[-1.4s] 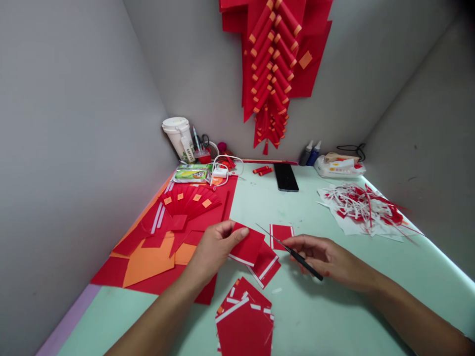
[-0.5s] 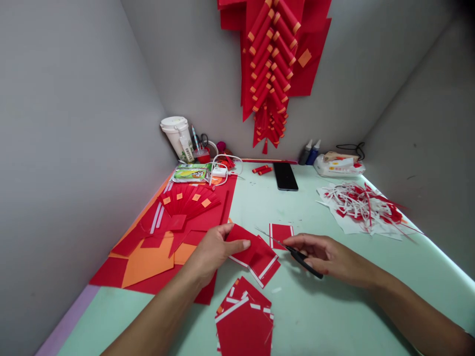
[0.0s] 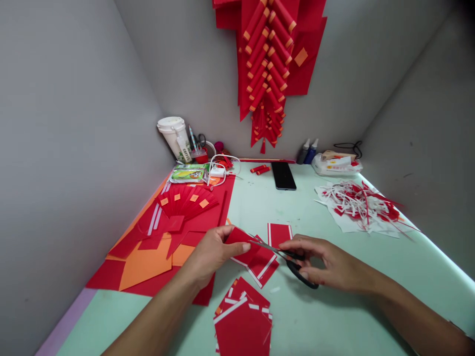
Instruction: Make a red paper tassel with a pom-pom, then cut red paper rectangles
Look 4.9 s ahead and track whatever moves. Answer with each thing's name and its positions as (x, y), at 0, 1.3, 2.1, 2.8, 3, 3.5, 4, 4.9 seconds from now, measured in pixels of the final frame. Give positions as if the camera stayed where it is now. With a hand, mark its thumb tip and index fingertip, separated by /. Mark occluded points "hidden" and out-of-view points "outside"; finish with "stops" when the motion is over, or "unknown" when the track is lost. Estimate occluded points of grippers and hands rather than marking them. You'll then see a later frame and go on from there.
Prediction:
black-handled scissors: (284, 256) (283, 255) (282, 253) (283, 252) (283, 253) (284, 253) (288, 247) (291, 233)
left hand: (253, 245)/(251, 235) (255, 247)/(251, 242) (255, 245)/(252, 238) (254, 243)/(250, 236) (254, 244)/(250, 236) (254, 244)/(249, 240) (253, 239)/(253, 239) (238, 230)/(242, 225)
right hand: (298, 274)/(279, 251) (298, 274)/(278, 252) (297, 269)/(277, 248) (298, 265)/(279, 248) (298, 268)/(279, 249) (299, 267)/(280, 248) (296, 257)/(281, 241) (297, 239)/(285, 229)

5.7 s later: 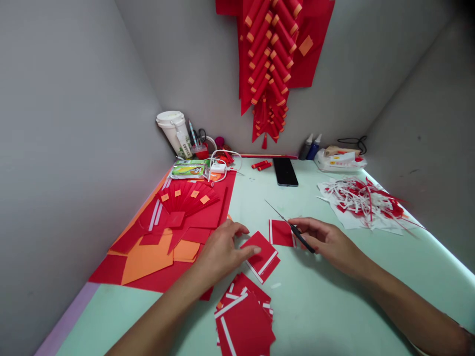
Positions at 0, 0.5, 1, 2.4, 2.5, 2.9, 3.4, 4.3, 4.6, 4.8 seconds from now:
black-handled scissors: (292, 227) (291, 229) (290, 233) (285, 249) stops
red paper rectangle with white tape: (259, 253) (259, 254) (251, 240) (240, 243) (240, 243) (242, 245) stops
left hand: (259, 249)/(251, 237) (258, 255)/(245, 245) (251, 235)/(247, 231) (252, 240)/(251, 242) stops
right hand: (299, 235)/(287, 224) (299, 237)/(286, 225) (297, 242)/(284, 228) (300, 265)/(280, 245) (300, 266)/(280, 246) (300, 268)/(279, 247) (300, 267)/(278, 246) (299, 262)/(279, 247) stops

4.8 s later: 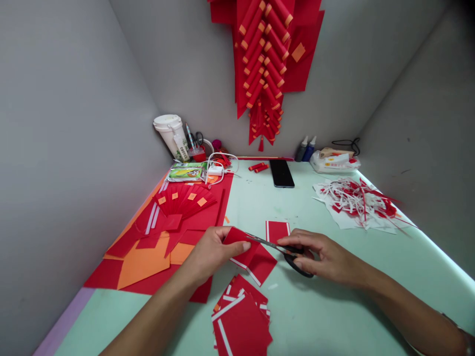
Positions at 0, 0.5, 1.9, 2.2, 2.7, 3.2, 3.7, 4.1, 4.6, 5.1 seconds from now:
black-handled scissors: (281, 249) (281, 249) (287, 233) (288, 234) (277, 252) (277, 255) (281, 243) (278, 246) stops
red paper rectangle with white tape: (240, 246) (240, 246) (243, 238) (236, 226) (231, 219) (234, 223) (222, 225) (224, 226) (225, 227) (228, 227)
left hand: (252, 243)/(250, 245) (251, 244)/(249, 246) (236, 229)/(239, 219) (237, 232)/(230, 211) (230, 220)/(218, 213) (239, 225)/(227, 215) (230, 225)/(222, 224) (232, 226)/(225, 227) (235, 226)/(234, 227) (237, 227)/(235, 228)
right hand: (295, 262)/(276, 247) (295, 261)/(276, 247) (294, 242)/(281, 227) (293, 243)/(280, 229) (283, 262)/(268, 246) (286, 267)/(269, 249) (287, 255)/(272, 238) (286, 255)/(271, 242) stops

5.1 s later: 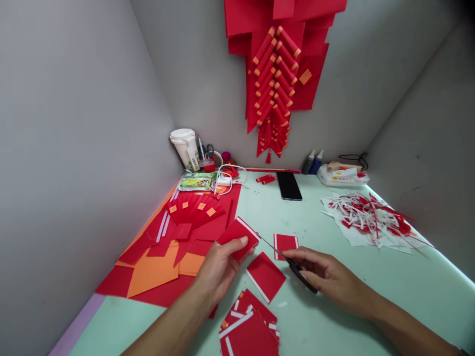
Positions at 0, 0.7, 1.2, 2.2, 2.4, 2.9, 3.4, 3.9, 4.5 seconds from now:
black-handled scissors: (288, 261) (288, 261) (289, 261) (290, 261) (290, 261) (293, 259) (297, 255) (297, 251) (292, 261)
red paper rectangle with white tape: (239, 238) (238, 239) (239, 238) (240, 239) (241, 239) (242, 238) (261, 265) (263, 261) (248, 239)
left hand: (249, 238)/(246, 240) (248, 239)/(245, 240) (249, 239)/(247, 240) (250, 239)/(248, 240) (250, 239)/(249, 239) (250, 240)/(252, 240) (267, 268)/(275, 258) (270, 265)/(280, 254) (255, 240)/(250, 257)
right hand: (297, 272)/(280, 255) (297, 273)/(281, 256) (297, 273)/(280, 256) (298, 274)/(281, 255) (298, 274)/(281, 256) (301, 266)/(282, 251) (310, 274)/(286, 246) (308, 271)/(289, 244) (303, 276)/(286, 251)

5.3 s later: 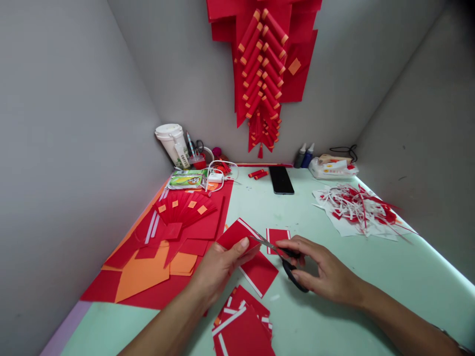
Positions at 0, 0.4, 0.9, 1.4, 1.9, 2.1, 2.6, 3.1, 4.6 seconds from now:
black-handled scissors: (283, 256) (283, 256) (283, 256) (283, 256) (283, 255) (283, 255) (282, 254) (290, 245) (272, 255)
red paper rectangle with white tape: (240, 239) (240, 240) (241, 240) (242, 241) (242, 240) (242, 240) (242, 240) (240, 236) (251, 321)
left hand: (249, 241)/(237, 262) (249, 241)/(249, 253) (250, 242)/(254, 249) (251, 242)/(256, 251) (251, 241)/(257, 241) (251, 239)/(257, 240) (251, 240)/(256, 243) (247, 238)/(246, 252) (259, 254)/(253, 262)
right hand: (294, 272)/(275, 246) (296, 273)/(275, 247) (296, 273)/(275, 247) (295, 272)/(275, 247) (294, 269)/(276, 247) (294, 269)/(276, 246) (293, 268)/(275, 248) (293, 253)/(280, 236) (292, 277)/(276, 256)

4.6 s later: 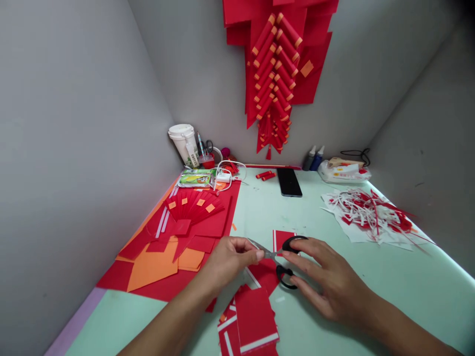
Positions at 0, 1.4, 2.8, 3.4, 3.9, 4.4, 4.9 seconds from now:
black-handled scissors: (279, 255) (297, 266) (304, 257) (292, 270) (298, 265) (292, 273) (298, 268)
left hand: (266, 252)/(260, 261) (271, 254)/(273, 260) (272, 259)/(268, 268) (281, 269)/(275, 281) (272, 250)/(268, 270) (279, 279)/(277, 288) (273, 265)/(272, 274)
right hand: (299, 278)/(283, 256) (288, 261)/(299, 286) (293, 252)/(301, 276) (284, 262)/(293, 285) (289, 259)/(297, 283) (283, 271)/(294, 292) (288, 262)/(298, 286)

